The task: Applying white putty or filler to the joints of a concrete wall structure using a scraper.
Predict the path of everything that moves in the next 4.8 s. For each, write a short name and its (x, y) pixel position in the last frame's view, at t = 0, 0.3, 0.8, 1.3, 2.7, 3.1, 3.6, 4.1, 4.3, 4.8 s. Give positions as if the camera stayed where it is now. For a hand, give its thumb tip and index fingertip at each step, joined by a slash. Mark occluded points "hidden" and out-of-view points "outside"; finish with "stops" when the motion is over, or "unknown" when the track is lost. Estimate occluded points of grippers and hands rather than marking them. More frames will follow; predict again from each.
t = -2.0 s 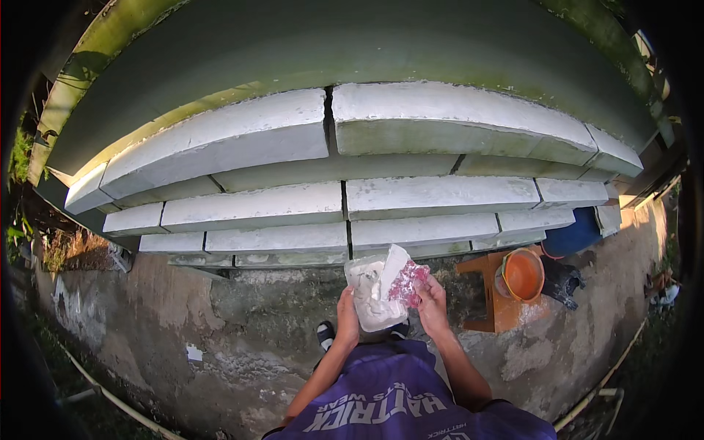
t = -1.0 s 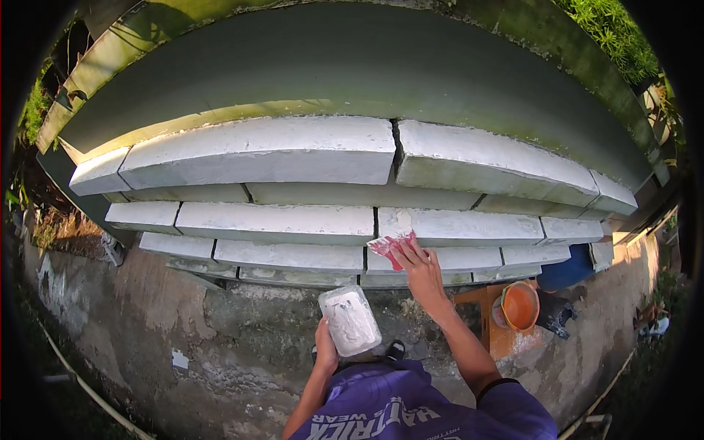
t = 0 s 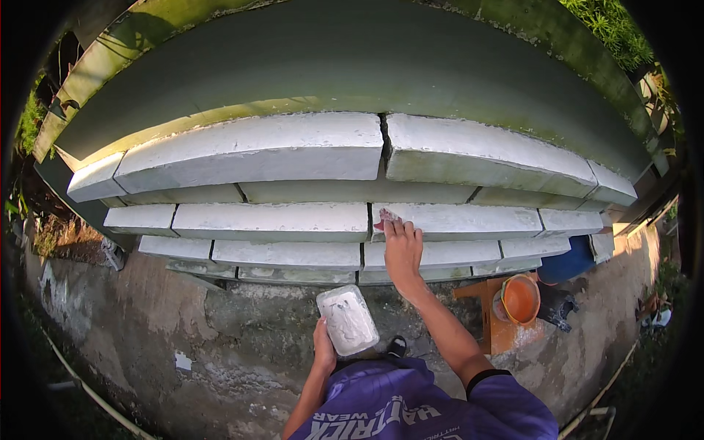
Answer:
clear plastic tub of white putty: (348, 320) (343, 321) (345, 320) (343, 323) (333, 327) stops
red plastic putty scraper: (386, 220) (396, 219) (390, 226) (397, 227) (394, 243) (414, 234) (428, 237) (406, 242) (403, 219) (401, 220)
left hand: (322, 320)/(333, 314) (318, 321)/(328, 314) (319, 320)/(331, 314) (318, 323)/(328, 317) (309, 328)/(321, 322) stops
right hand: (390, 238)/(389, 226) (403, 237)/(401, 221) (401, 249)/(396, 229) (406, 248)/(393, 229) (410, 262)/(390, 245) (426, 255)/(409, 235) (442, 259)/(425, 240) (418, 261)/(399, 241) (411, 240)/(398, 221) (412, 247)/(394, 223)

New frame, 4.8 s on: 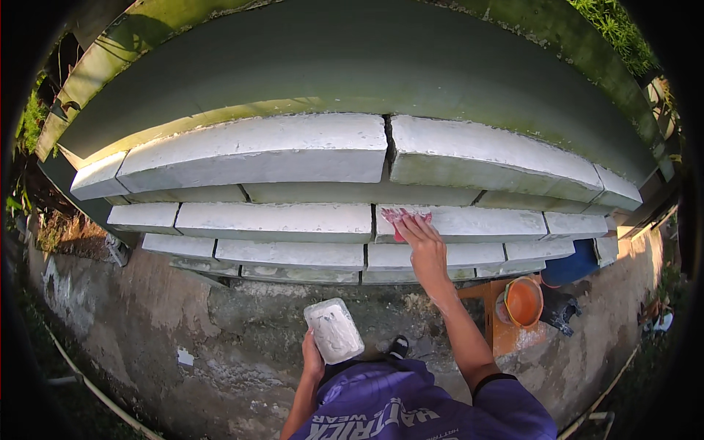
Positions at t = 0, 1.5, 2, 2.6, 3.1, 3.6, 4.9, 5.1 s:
clear plastic tub of white putty: (334, 331) (341, 331) (351, 332) (355, 335) (348, 335) (334, 331) (370, 312) (376, 309)
red plastic putty scraper: (405, 221) (430, 233) (433, 236) (429, 222) (424, 220) (405, 222) (390, 301) (392, 302)
left hand: (310, 330)/(322, 323) (315, 328)/(331, 320) (326, 329)/(341, 321) (331, 333)/(346, 325) (323, 332)/(339, 324) (309, 329)/(325, 321) (345, 310)/(352, 302) (352, 307)/(360, 300)
right hand: (416, 249)/(398, 224) (443, 252)/(426, 233) (441, 258)/(425, 240) (432, 238)/(422, 222) (427, 237)/(419, 222) (411, 245)/(396, 226) (399, 299)/(400, 283) (402, 301)/(403, 287)

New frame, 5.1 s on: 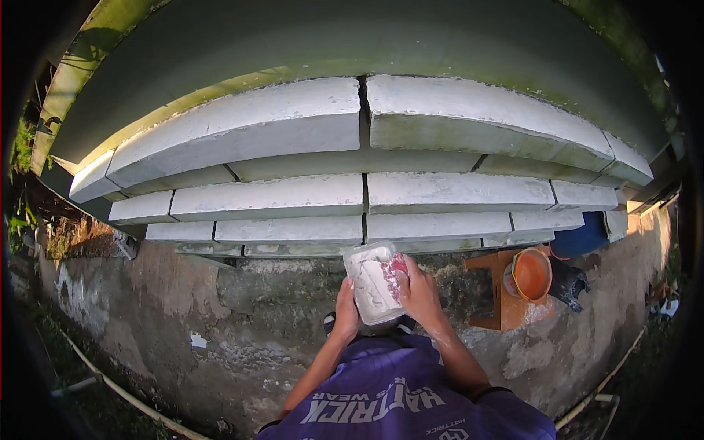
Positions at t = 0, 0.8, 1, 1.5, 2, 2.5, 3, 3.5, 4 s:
clear plastic tub of white putty: (375, 284) (379, 291) (376, 291) (359, 291) (343, 290) (349, 287) (351, 292) (350, 298) (342, 304)
red plastic putty scraper: (389, 277) (392, 284) (400, 279) (435, 239) (450, 192) (457, 187) (447, 185) (453, 183) (447, 214)
right hand: (400, 276)/(401, 260) (405, 273)/(402, 259) (413, 269)/(410, 256) (447, 252)/(446, 240) (456, 212)/(446, 190) (461, 203)/(454, 187) (459, 205)/(445, 183) (465, 202)/(451, 181) (468, 234)/(449, 211)

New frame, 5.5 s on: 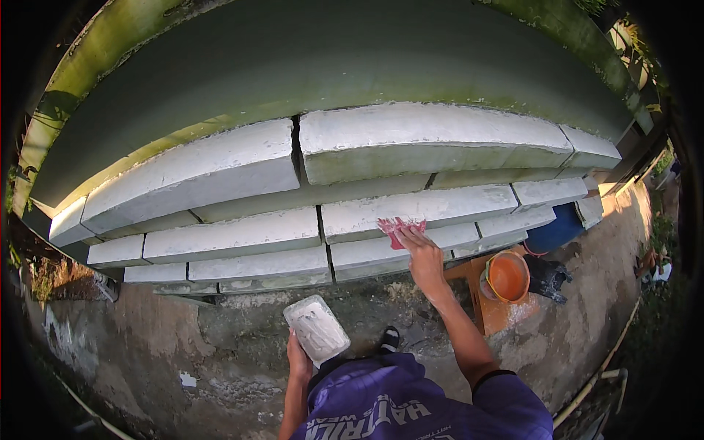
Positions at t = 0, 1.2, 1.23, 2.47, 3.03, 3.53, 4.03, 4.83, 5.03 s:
red plastic putty scraper: (400, 230) (406, 216) (410, 215) (394, 223) (405, 218) (373, 213) (378, 220) (381, 242) (388, 226)
right hand: (416, 248)/(404, 229) (414, 248)/(400, 223) (416, 246)/(403, 221) (399, 252)/(390, 225) (407, 246)/(399, 221) (383, 241)/(369, 219) (386, 247)/(371, 226) (388, 265)/(376, 245) (391, 253)/(380, 233)

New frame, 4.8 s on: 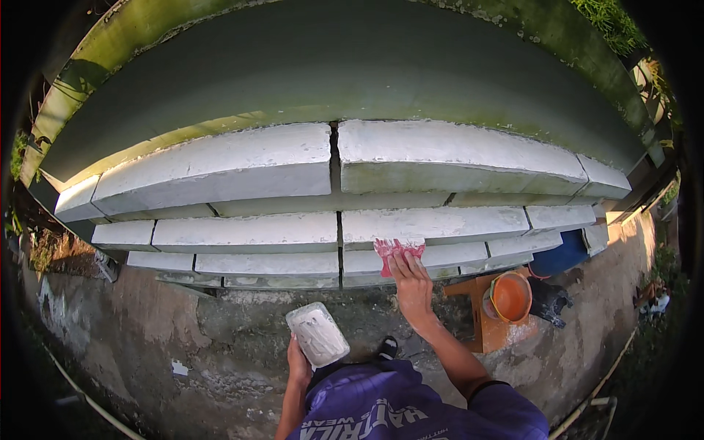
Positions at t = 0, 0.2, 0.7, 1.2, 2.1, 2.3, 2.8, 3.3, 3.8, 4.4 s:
red plastic putty scraper: (397, 253) (406, 238) (400, 245) (391, 250) (379, 226) (370, 235) (366, 224) (405, 224) (412, 228) (423, 256)
right hand: (401, 276)/(392, 256) (406, 265)/(397, 245) (413, 271)/(398, 249) (399, 274)/(385, 253) (384, 256)/(373, 233) (367, 261)/(361, 241) (366, 248)/(360, 230) (409, 246)/(401, 229) (426, 252)/(414, 231) (433, 269)/(425, 252)

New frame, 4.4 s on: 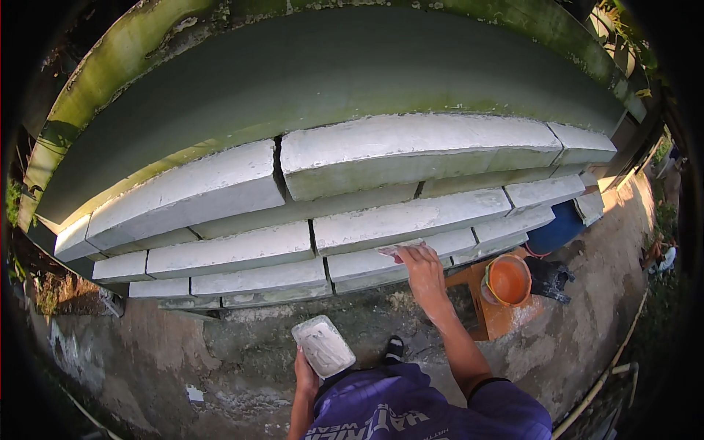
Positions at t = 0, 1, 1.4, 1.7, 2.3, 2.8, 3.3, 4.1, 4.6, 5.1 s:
clear plastic tub of white putty: (323, 346) (336, 344) (340, 343) (344, 341) (348, 337) (351, 340) (374, 322) (360, 319) (359, 324) (366, 329)
red plastic putty scraper: (399, 251) (422, 220) (433, 235) (435, 218) (437, 215) (441, 274) (393, 304) (375, 313) (371, 322) (368, 328)
left hand: (297, 346)/(311, 337) (310, 343)/(324, 335) (314, 343)/(328, 335) (317, 341)/(331, 334) (322, 338)/(336, 330) (324, 343)/(337, 333) (347, 325)/(352, 319) (331, 317)/(342, 310) (333, 321)/(343, 315) (337, 325)/(350, 318)
right hand: (411, 262)/(400, 247) (428, 240)/(417, 223) (441, 257)/(429, 237) (438, 238)/(429, 221) (444, 239)/(435, 219) (439, 292)/(437, 275) (402, 304)/(404, 287) (385, 312)/(392, 299) (378, 323)/(389, 310) (375, 333)/(385, 319)

